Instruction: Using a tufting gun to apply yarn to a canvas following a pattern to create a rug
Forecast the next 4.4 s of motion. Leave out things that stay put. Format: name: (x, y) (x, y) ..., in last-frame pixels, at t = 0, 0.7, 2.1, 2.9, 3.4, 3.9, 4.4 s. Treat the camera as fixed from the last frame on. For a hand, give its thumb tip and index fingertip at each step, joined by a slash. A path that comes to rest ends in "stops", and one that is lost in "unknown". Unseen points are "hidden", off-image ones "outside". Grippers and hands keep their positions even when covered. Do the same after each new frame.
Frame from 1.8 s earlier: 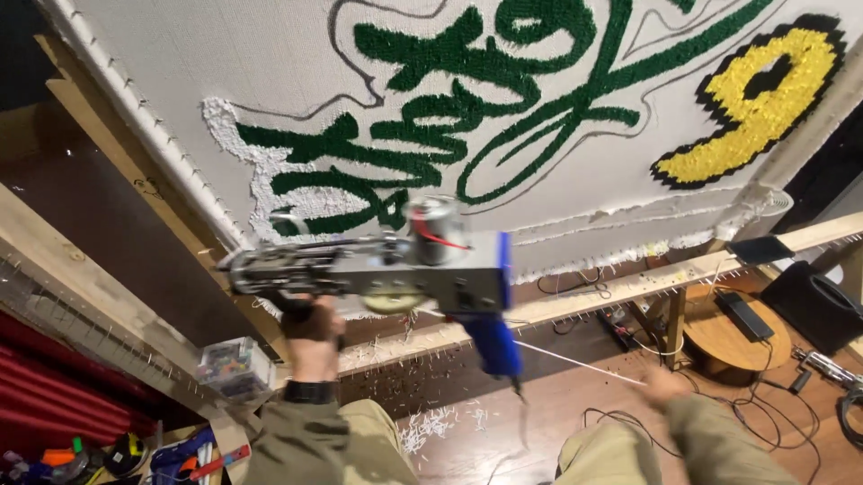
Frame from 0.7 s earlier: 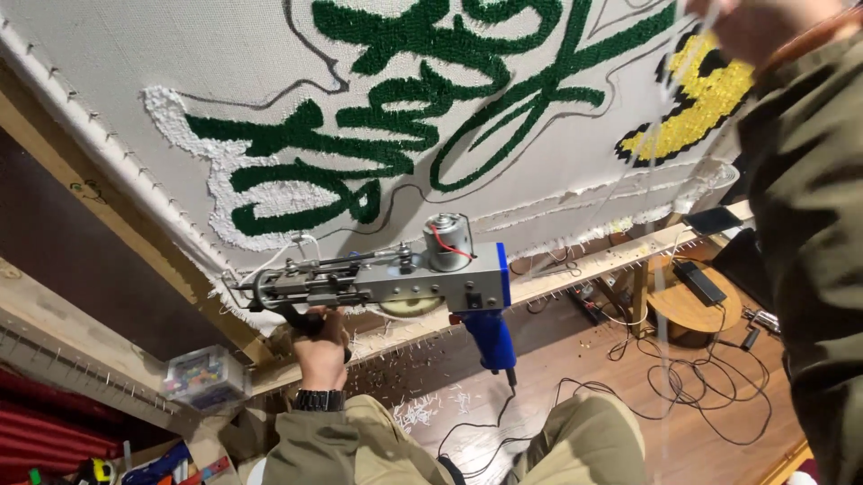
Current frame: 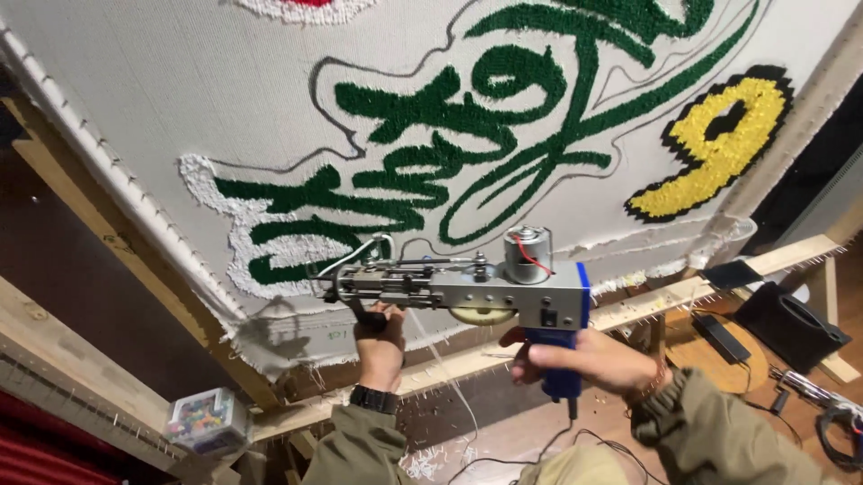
silver and blue tufting gun: (485, 294) (578, 261) (510, 236) (509, 227) (540, 255) (566, 260) (544, 252)
left hand: (398, 311)/(395, 305) (483, 250)/(477, 251) (452, 219)/(437, 211) (459, 211)/(460, 204) (480, 235)/(471, 248) (494, 254)/(498, 256) (478, 245)/(482, 255)
right hand: (534, 358)/(513, 349) (590, 330)/(592, 335) (507, 310)/(513, 284) (500, 310)/(504, 284) (542, 324)/(544, 310) (569, 336)/(559, 322) (546, 328)/(550, 326)

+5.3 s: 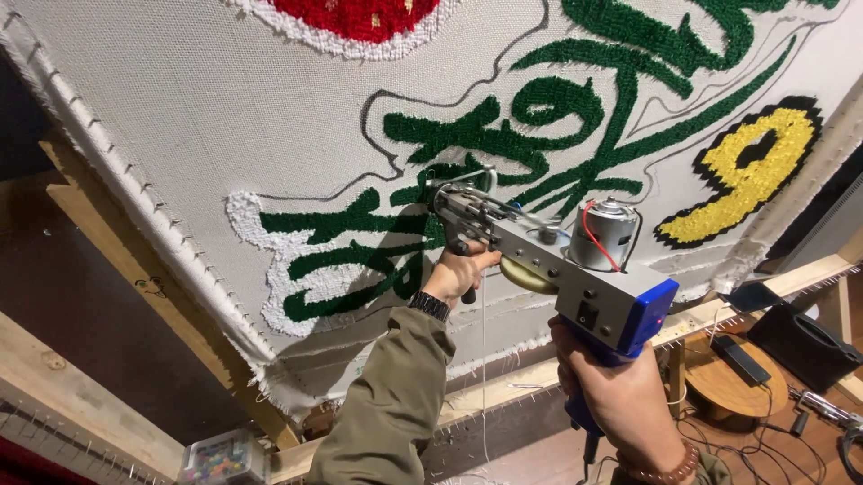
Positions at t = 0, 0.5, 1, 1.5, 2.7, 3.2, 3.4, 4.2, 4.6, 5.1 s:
silver and blue tufting gun: (553, 263) (571, 273) (610, 295) (626, 297) (603, 292) (571, 274) (562, 267) (590, 277) (638, 295) (630, 297)
left hand: (501, 253)/(495, 254) (512, 261)/(484, 261) (531, 279)/(527, 282) (542, 288)/(532, 284) (533, 285)/(529, 290) (516, 266)/(502, 279) (508, 259)/(497, 267) (524, 266)/(503, 277) (545, 275)/(533, 289) (537, 282)/(522, 293)
right hand: (565, 349)/(564, 328) (580, 354)/(576, 334) (628, 378)/(623, 367) (639, 386)/(634, 383) (620, 370)/(620, 367) (591, 360)/(589, 339) (577, 351)/(571, 327) (611, 362)/(604, 347) (653, 380)/(651, 379) (644, 377)/(644, 381)

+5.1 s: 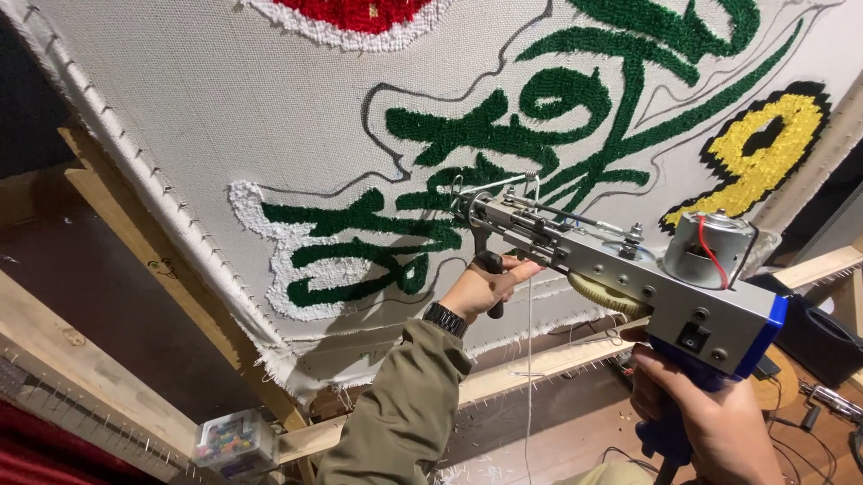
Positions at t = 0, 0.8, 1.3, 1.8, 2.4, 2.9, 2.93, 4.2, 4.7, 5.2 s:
silver and blue tufting gun: (627, 280) (595, 265) (566, 254) (568, 251) (623, 277) (634, 283) (634, 283) (630, 289) (590, 311) (524, 379)
left hand: (536, 267)/(521, 277) (531, 261)/(526, 270) (513, 251)/(498, 263) (516, 240)/(509, 240) (544, 265)/(533, 272) (548, 270)/(542, 281) (548, 269)/(544, 282) (540, 274)/(540, 288) (487, 298)/(487, 312) (441, 372)/(443, 365)
right hand: (638, 357)/(638, 362) (609, 337)/(604, 325) (586, 337)/(586, 321) (583, 327)/(574, 307) (637, 361)/(630, 356) (642, 362)/(644, 363) (643, 363)/(642, 362) (642, 366)/(634, 359) (633, 364)/(627, 375) (592, 427)/(585, 379)

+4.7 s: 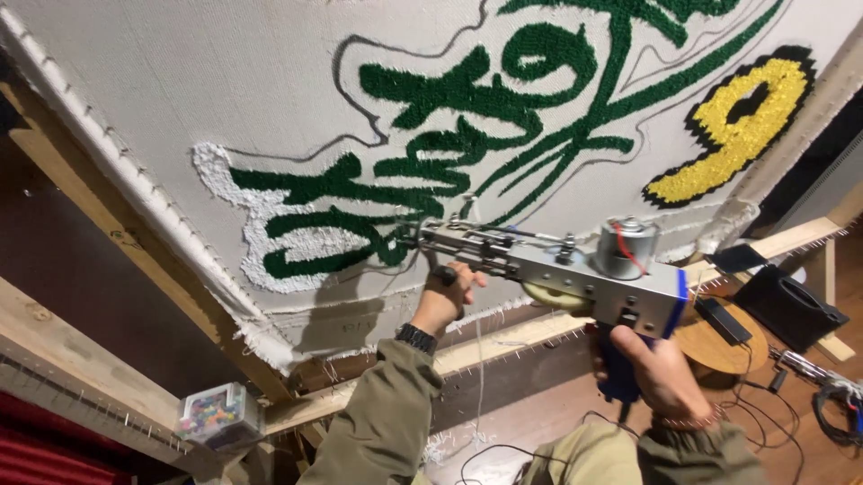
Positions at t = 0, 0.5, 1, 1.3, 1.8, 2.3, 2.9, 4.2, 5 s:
silver and blue tufting gun: (573, 276) (507, 346) (511, 428) (530, 439) (514, 457) (509, 461) (515, 454) stops
white yarn strand: (480, 357) (480, 357) (480, 357) (459, 381) (421, 423) (426, 406) (512, 358) (501, 330) (496, 313)
left hand: (472, 266)/(472, 280) (426, 340)/(429, 333) (434, 446)/(432, 441) (404, 448)/(405, 431) (405, 397)/(408, 399) (411, 384)/(420, 374) (504, 353)/(513, 335) (507, 337)/(505, 339) (497, 324)/(498, 320)
right hand: (613, 326)/(606, 337) (572, 387)/(567, 343) (571, 461)/(556, 416) (593, 482)/(576, 429) outside/(562, 444) outside/(559, 444) (513, 368)/(505, 347) (591, 338)/(589, 326) (599, 336)/(600, 335)

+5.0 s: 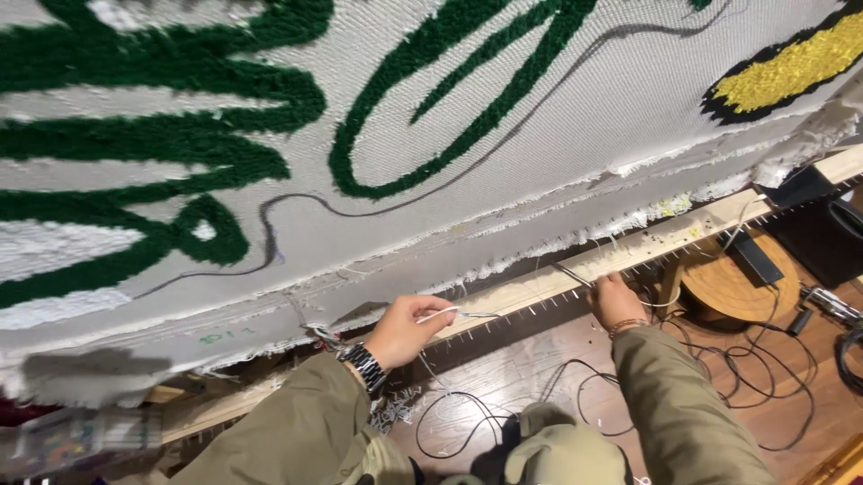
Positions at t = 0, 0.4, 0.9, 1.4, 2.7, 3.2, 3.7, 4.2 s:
white yarn strand: (442, 313) (448, 312) (442, 313) (451, 326) (440, 332) (440, 341) stops
metal scissors: (577, 278) (608, 320) (518, 390) (486, 403) (476, 406) (476, 410) (476, 414) (479, 407)
left hand: (451, 316)/(455, 306) (450, 311)/(456, 304) (440, 316)/(445, 324) (451, 325)/(454, 334) (441, 341)/(444, 346) (440, 349)/(445, 353) (440, 356)/(443, 362) (443, 345)/(445, 364)
right hand: (598, 292)/(599, 291) (601, 323)/(604, 332) (514, 404)/(504, 405) (484, 414)/(498, 433) (476, 424)/(495, 437) (477, 428)/(502, 440) (477, 433)/(504, 442) (478, 426)/(502, 430)

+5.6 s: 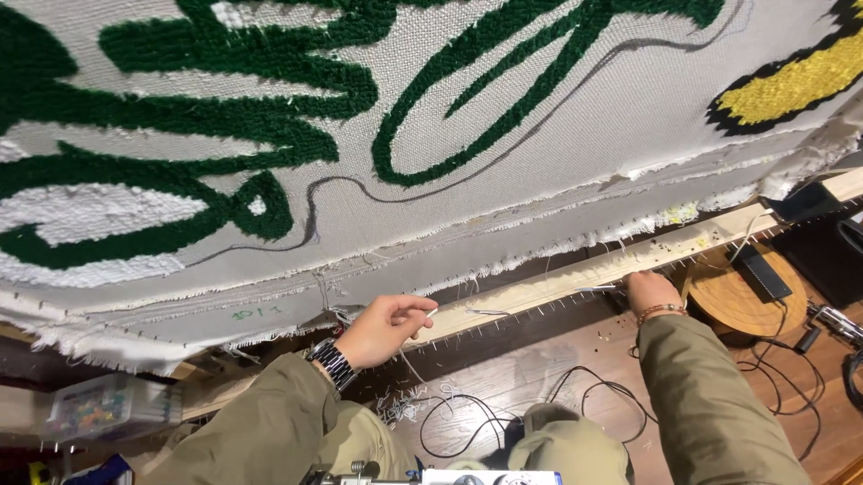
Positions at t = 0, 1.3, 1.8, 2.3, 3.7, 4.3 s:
white yarn strand: (431, 313) (414, 301) (403, 317) (398, 444) (387, 471) (367, 470)
metal scissors: (610, 287) (558, 281) stops
wire yarn threader: (340, 322) hidden (344, 320) hidden (376, 449) (374, 444)
left hand: (420, 320)/(433, 305) (403, 299)/(394, 269) (343, 268)/(333, 266) (355, 355)/(370, 344) outside/(361, 453) (354, 465)/(355, 457)
right hand: (632, 291)/(624, 297) (429, 304)/(424, 305) (416, 324)/(411, 326) (409, 447)/(413, 449) (404, 481)/(403, 482) outside/(365, 459)

